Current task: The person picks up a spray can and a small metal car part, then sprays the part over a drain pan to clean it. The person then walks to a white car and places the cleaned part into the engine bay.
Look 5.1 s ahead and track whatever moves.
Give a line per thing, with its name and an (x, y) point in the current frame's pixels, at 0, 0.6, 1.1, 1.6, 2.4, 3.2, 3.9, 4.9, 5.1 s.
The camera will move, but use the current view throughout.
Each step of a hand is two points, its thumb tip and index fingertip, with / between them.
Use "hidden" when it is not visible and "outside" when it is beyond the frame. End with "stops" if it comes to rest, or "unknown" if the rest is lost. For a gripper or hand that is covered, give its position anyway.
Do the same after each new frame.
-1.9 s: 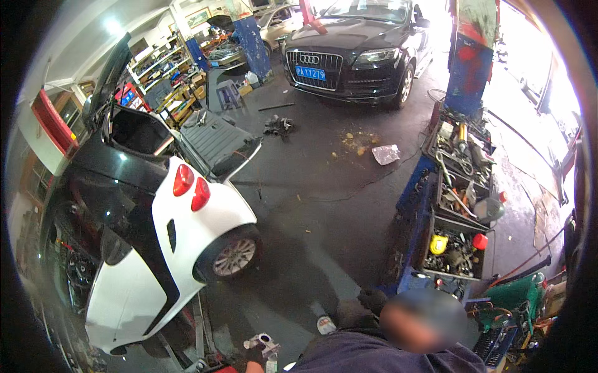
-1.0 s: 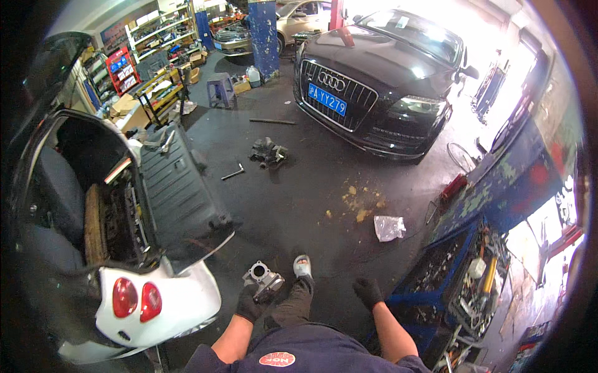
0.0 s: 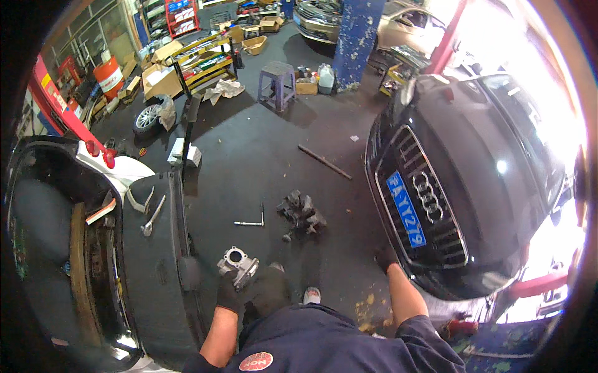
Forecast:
silver metal throttle body: (238, 266) (230, 153) (217, 125) (209, 106) (185, 102) (188, 75) (190, 59) (187, 45) (187, 45)
red and white spray can: hidden hidden hidden hidden hidden hidden (225, 48) (209, 30) (211, 29)
red plastic spray can cap: hidden hidden hidden hidden hidden hidden (228, 46) (210, 26) (213, 26)
left hand: (235, 272)/(238, 262) (226, 157)/(230, 157) (235, 106)/(236, 109) (207, 104)/(210, 106) (187, 103)/(189, 106) (171, 89)/(174, 91) (189, 62)/(192, 63) (210, 28)/(213, 29) (212, 26)/(215, 27)
right hand: (374, 253)/(377, 248) (337, 251)/(339, 248) (324, 37)/(331, 34) (279, 24)/(284, 24) (221, 66)/(224, 68) (220, 69)/(222, 70) (217, 50)/(222, 52) (210, 29)/(213, 29) (215, 28)/(215, 30)

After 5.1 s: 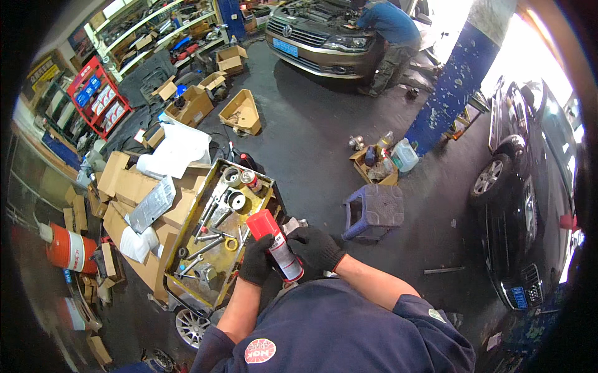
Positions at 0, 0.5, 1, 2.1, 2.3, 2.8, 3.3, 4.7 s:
red and white spray can: (278, 248) (304, 258) (312, 245) (304, 269) (314, 268) (316, 254) (293, 269) (293, 274)
red plastic spray can cap: (263, 224) (303, 231) (300, 227) (287, 256) (257, 248) hidden hidden hidden
left hand: (269, 236)/(272, 226) (308, 248)/(309, 232) (307, 238)/(306, 222) (298, 257)/(292, 251) (257, 239)/(256, 234) (318, 244)/(304, 225) (277, 243)/(289, 236) (274, 241)/(281, 239)
right hand: (292, 244)/(292, 243) (319, 230)/(320, 229) (316, 271)/(316, 247) (309, 292)/(305, 269) (311, 288)/(297, 264) (308, 269)/(304, 239) (336, 246)/(333, 245) (290, 238)/(292, 234)

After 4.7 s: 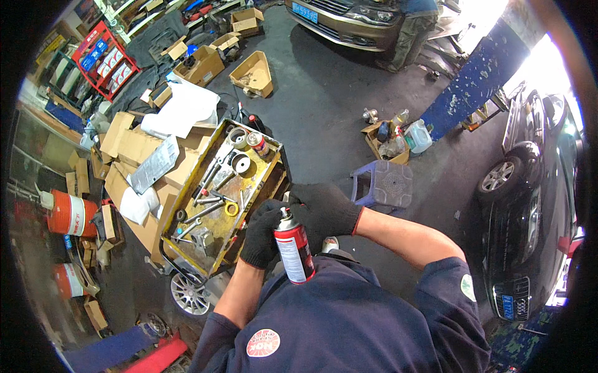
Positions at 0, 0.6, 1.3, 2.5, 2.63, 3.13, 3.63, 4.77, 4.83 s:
silver metal throttle body: (203, 239) (203, 239) (203, 239) (203, 239) (203, 239) (210, 234) (202, 230) (475, 261) (479, 264)
red and white spray can: (294, 250) (296, 254) (300, 249) (304, 227) (315, 236) (338, 278) (381, 286) (445, 351) (445, 352)
thin red spray straw: hidden hidden hidden (286, 182) (304, 192) (354, 242) (403, 253) (458, 356) (457, 357)
left hand: (278, 212)/(285, 210) (280, 216)/(289, 216) (287, 210)/(292, 213) (233, 250)/(228, 239) (219, 243)/(224, 238) (217, 232)/(223, 231) (205, 227)/(211, 229) (468, 243)/(464, 247) (473, 249)/(469, 251)
right hand: (295, 210)/(298, 206) (289, 221)/(295, 212) (296, 204)/(300, 202) (308, 223)/(298, 214) (319, 224)/(309, 225) (350, 268)/(343, 265) (397, 281)/(383, 273) (450, 355)/(448, 351) (449, 360)/(447, 356)

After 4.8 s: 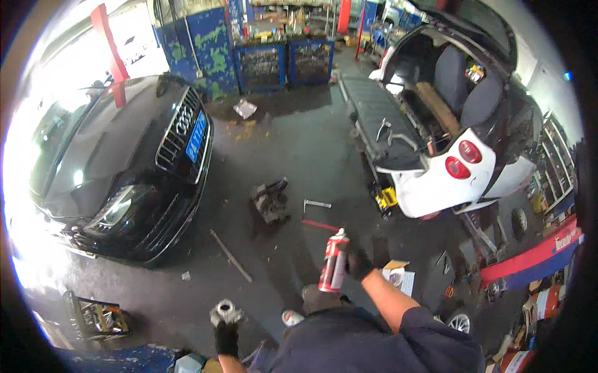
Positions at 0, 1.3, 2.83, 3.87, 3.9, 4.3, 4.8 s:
silver metal throttle body: (226, 313) (273, 82) (344, 34) (309, 5) (308, 4) (294, 1) (290, 3)
red and white spray can: (335, 262) (307, 97) (361, 44) (329, 10) (327, 9) (307, 1) (300, 2)
thin red spray straw: (320, 225) (312, 87) (363, 42) (323, 8) (321, 6) outside outside
left hand: (220, 321)/(225, 319) (265, 81)/(268, 85) (343, 32)/(341, 35) (307, 4)/(306, 6) (306, 3)/(304, 5) outside/(291, 1) (286, 1)/(286, 3)
right hand: (336, 245)/(330, 243) (318, 89)/(317, 93) (363, 42)/(366, 45) (328, 11)/(327, 8) (326, 10)/(325, 7) (306, 2)/outside (300, 3)/(298, 0)

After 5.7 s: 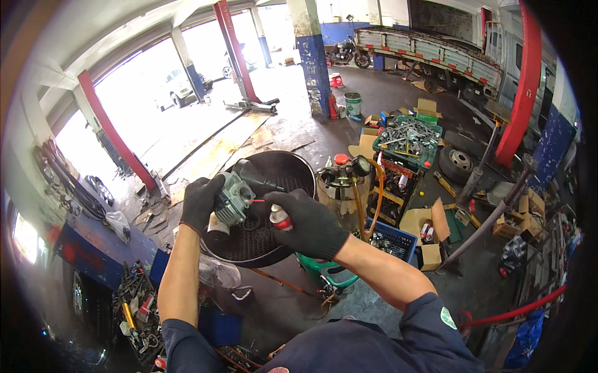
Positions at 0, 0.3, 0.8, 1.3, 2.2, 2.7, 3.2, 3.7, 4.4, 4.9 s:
silver metal throttle body: (233, 198) (235, 194) (236, 196) (235, 196) (234, 200) (231, 204) (228, 208) (228, 213) stops
red and white spray can: (281, 219) (286, 216) (285, 216) (280, 218) (283, 216) (276, 220) (268, 223) (272, 218) (272, 223) (269, 226)
thin red spray straw: (258, 200) (263, 200) (262, 200) (258, 204) (257, 204) (255, 203) (248, 204) hidden hidden (244, 204)
left hand: (220, 178)/(221, 189) (229, 187)/(222, 186) (234, 190)/(223, 186) (234, 191)/(223, 185) (225, 198)/(221, 189) (209, 193)/(213, 194) (202, 195)/(219, 193) (203, 196)/(228, 191) stops
right hand: (277, 227)/(269, 195) (280, 225)/(274, 191) (280, 226)/(272, 194) (276, 229)/(268, 196) (279, 227)/(273, 196) (273, 230)/(265, 199) (266, 234)/(256, 203) stops

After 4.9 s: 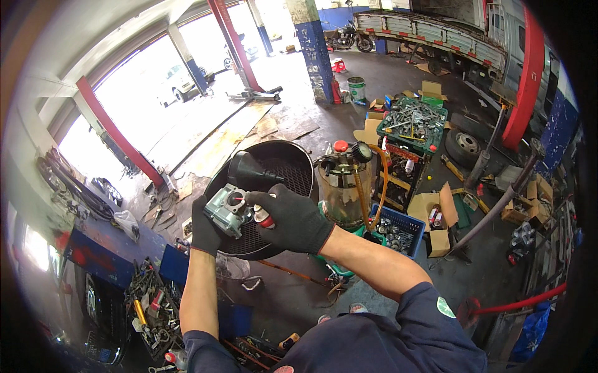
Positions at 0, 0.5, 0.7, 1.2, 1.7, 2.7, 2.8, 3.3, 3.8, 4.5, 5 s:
left hand: (201, 196)/(227, 189) (199, 195)/(224, 189) (201, 195)/(225, 189) (202, 193)/(223, 186) (203, 192)/(218, 187) (207, 188)/(218, 188) (209, 188)/(218, 188) (218, 192)/(217, 191) (221, 195)/(217, 191) (228, 199)/(220, 191) (233, 202)/(224, 191)

